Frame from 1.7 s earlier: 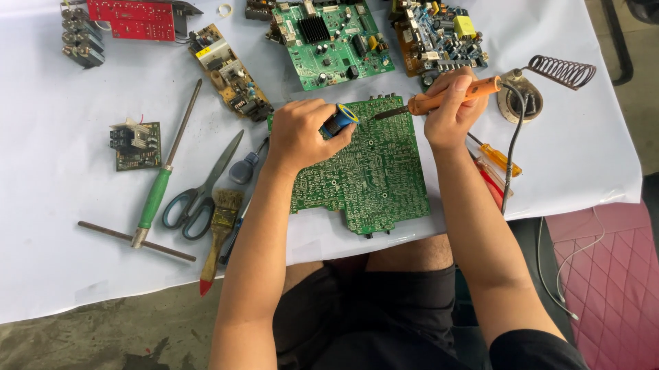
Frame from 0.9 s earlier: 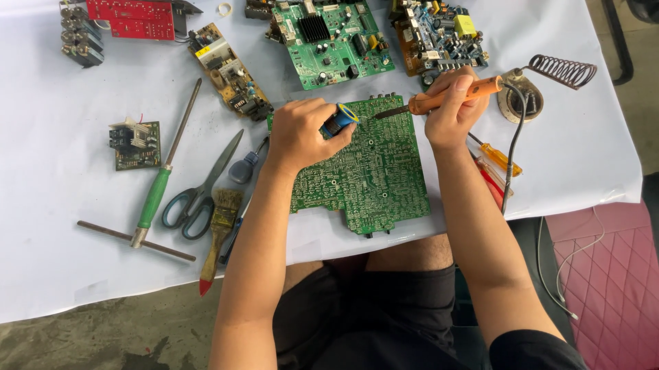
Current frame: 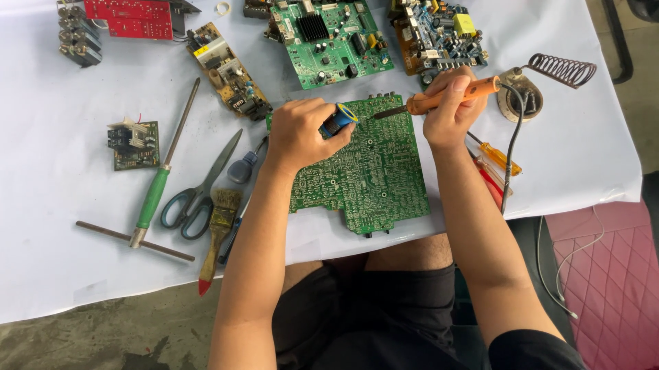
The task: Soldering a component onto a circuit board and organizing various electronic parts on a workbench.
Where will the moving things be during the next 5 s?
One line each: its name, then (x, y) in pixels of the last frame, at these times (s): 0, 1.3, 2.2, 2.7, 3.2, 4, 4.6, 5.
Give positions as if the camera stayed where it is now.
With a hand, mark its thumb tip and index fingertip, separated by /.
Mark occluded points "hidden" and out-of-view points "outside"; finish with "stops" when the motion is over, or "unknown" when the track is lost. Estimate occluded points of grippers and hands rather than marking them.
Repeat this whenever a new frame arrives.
orange-handled soldering iron: (433, 101) (435, 101) (438, 99) (433, 98) (430, 95) (428, 73) (403, 81) (401, 79)
blue and yellow solder spool: (339, 121) (338, 121) (339, 119) (338, 119) (334, 107) (359, 111) (363, 101) (361, 102)
left hand: (352, 122)/(331, 124) (353, 123)/(332, 125) (351, 121)/(329, 126) (354, 124)/(334, 119) (340, 114)/(332, 96) (366, 119)/(358, 96) (368, 114)/(367, 87) (364, 114)/(369, 92)
right hand: (461, 78)/(431, 94) (464, 77)/(432, 95) (472, 78)/(439, 88) (469, 77)/(433, 91) (468, 86)/(432, 76) (399, 85)/(419, 74) (390, 94)/(393, 94) (387, 95)/(389, 96)

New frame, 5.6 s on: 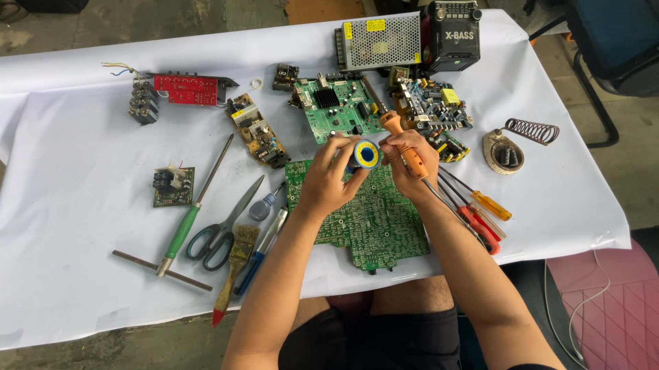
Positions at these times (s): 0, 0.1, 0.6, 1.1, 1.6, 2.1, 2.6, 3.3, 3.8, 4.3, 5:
orange-handled soldering iron: (397, 133) (398, 131) (400, 129) (392, 133) (394, 131) (397, 129) (399, 128) (419, 141) (419, 215) (626, 199) (569, 147)
blue and yellow solder spool: (364, 155) (364, 154) (366, 154) (368, 158) (359, 161) (362, 170) (339, 155) (321, 211) stops
left hand: (371, 164)/(364, 141) (369, 163)/(361, 141) (369, 165)/(365, 144) (375, 170)/(368, 147) (367, 165)/(358, 149) (372, 177)/(362, 157) (344, 159)/(335, 142) (330, 214)/(321, 205) (334, 215)/(322, 203) (331, 215)/(318, 205) (334, 215)/(319, 208)
right hand: (382, 145)/(388, 143) (383, 144)/(389, 142) (385, 143)/(391, 138) (380, 145)/(384, 140) (381, 141)/(384, 140) (382, 139)/(386, 139) (383, 138)/(388, 138) (418, 137)/(411, 133) (422, 210)/(410, 209) (653, 198)/(636, 203) (588, 134)/(577, 147)

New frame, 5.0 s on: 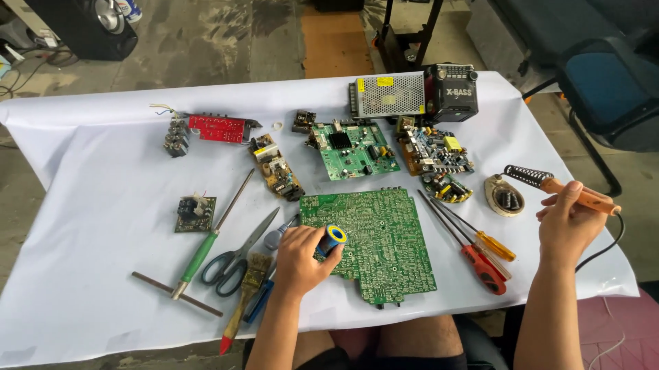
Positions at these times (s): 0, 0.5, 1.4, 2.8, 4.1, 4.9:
blue and yellow solder spool: (332, 238) (334, 238) (240, 209) (244, 205) stops
large green and brown circuit board: (369, 244) (369, 244) (369, 244) (369, 244) (398, 202) (358, 169)
left hand: (343, 245)/(328, 238) (344, 245)/(330, 234) (247, 211)/(227, 189) (291, 238)/(291, 211) (326, 195)/(337, 190) (332, 149)/(292, 130)
right hand: (579, 179)/(570, 191) (569, 191)/(569, 196) (459, 258)/(470, 246) (447, 265)/(418, 249) (472, 198)/(461, 202) (383, 158)/(428, 117)

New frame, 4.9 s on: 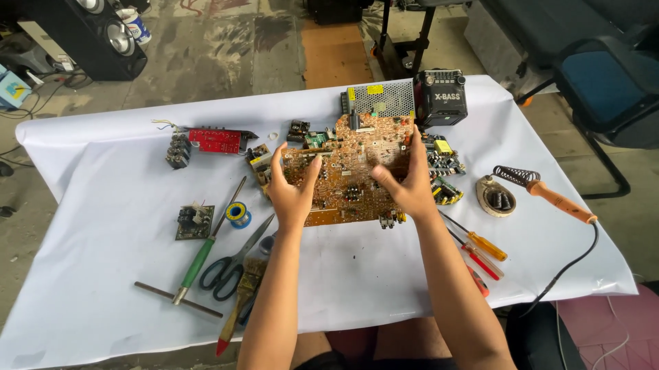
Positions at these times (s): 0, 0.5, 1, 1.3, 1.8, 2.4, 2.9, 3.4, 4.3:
large green and brown circuit board: (348, 177) (346, 175) (323, 180) (312, 180) (297, 166) (275, 152) (261, 154) (252, 154) (258, 152)
blue circuit board with yellow transformer: (439, 156) (439, 156) (439, 156) (439, 156) (427, 152) (422, 136) (371, 242) (368, 248) (368, 253)
left hand: (321, 159)/(284, 142) (322, 162)/(283, 147) (300, 157)/(261, 152) (279, 159)/(247, 159) (256, 158)/(232, 168) (226, 160)/(207, 173) (211, 165)/(193, 182) (203, 167)/(187, 185) (211, 162)/(189, 182)
right hand: (371, 165)/(414, 125) (363, 178)/(415, 131) (344, 183)/(387, 136) (342, 186)/(378, 141) (406, 171)/(426, 145) (422, 152)/(426, 140) (394, 263)/(374, 256) (389, 293)/(366, 275) (354, 190)/(349, 148)

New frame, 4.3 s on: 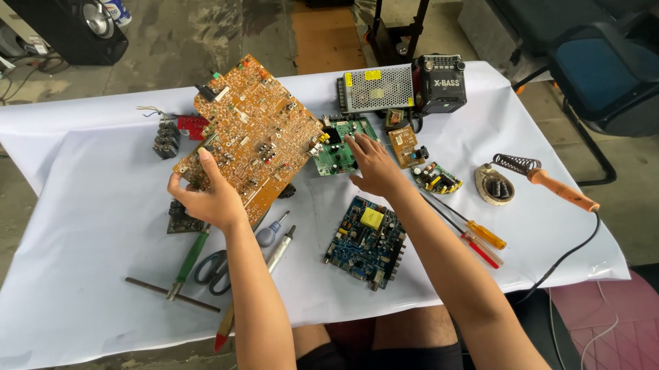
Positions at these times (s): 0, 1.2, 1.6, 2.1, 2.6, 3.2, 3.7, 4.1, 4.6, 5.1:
large green and brown circuit board: (252, 141) (282, 141) (319, 150) (335, 148) (343, 155) stops
green circuit board with black heatsink: (345, 146) (395, 94) (392, 102) (387, 109) (401, 129) (377, 129) (311, 113) (299, 123) stops
left hand: (203, 151)/(179, 173) (238, 144)/(212, 163) (283, 135)/(256, 145) (300, 129)/(277, 131) (308, 140)/(280, 127) (353, 142)/(349, 148) (291, 139)/(298, 140) (288, 140)/(281, 151) (304, 148)/(276, 156) (307, 151)/(274, 154)
right hand: (351, 180)/(345, 136) (424, 131)/(425, 130) (421, 132)/(421, 132) (413, 134)/(413, 131) (404, 143)/(397, 139) (376, 147)/(375, 153) (368, 154)/(364, 133) (367, 158)/(364, 135) (364, 162)/(364, 137) (375, 156)/(378, 133)

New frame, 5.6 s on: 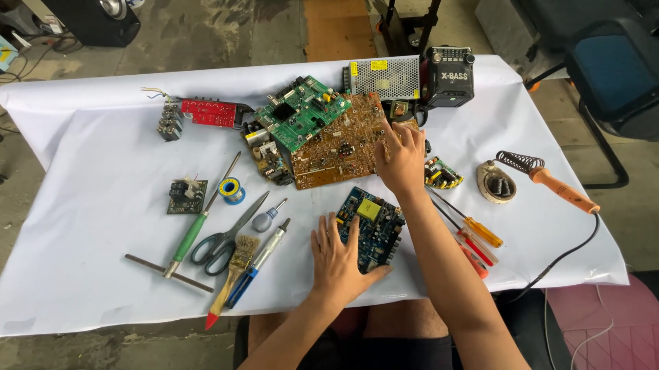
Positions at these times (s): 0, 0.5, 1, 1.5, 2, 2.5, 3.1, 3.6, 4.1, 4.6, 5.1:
blue circuit board with yellow transformer: (364, 230) (358, 223) (352, 226) (347, 220) stops
left hand: (393, 268)/(355, 217) (367, 267)/(350, 221) (345, 269)/(356, 233) (374, 279)/(374, 257) (378, 280)/(377, 261) (373, 283)/(374, 267) (260, 273)/(241, 261) (339, 275)/(322, 249) (330, 260)/(320, 240) (343, 233)/(322, 210) (342, 237)/(329, 218)
right hand: (380, 144)/(383, 121) (380, 142)/(384, 120) (388, 136)/(390, 114) (438, 293)/(432, 289) unknown

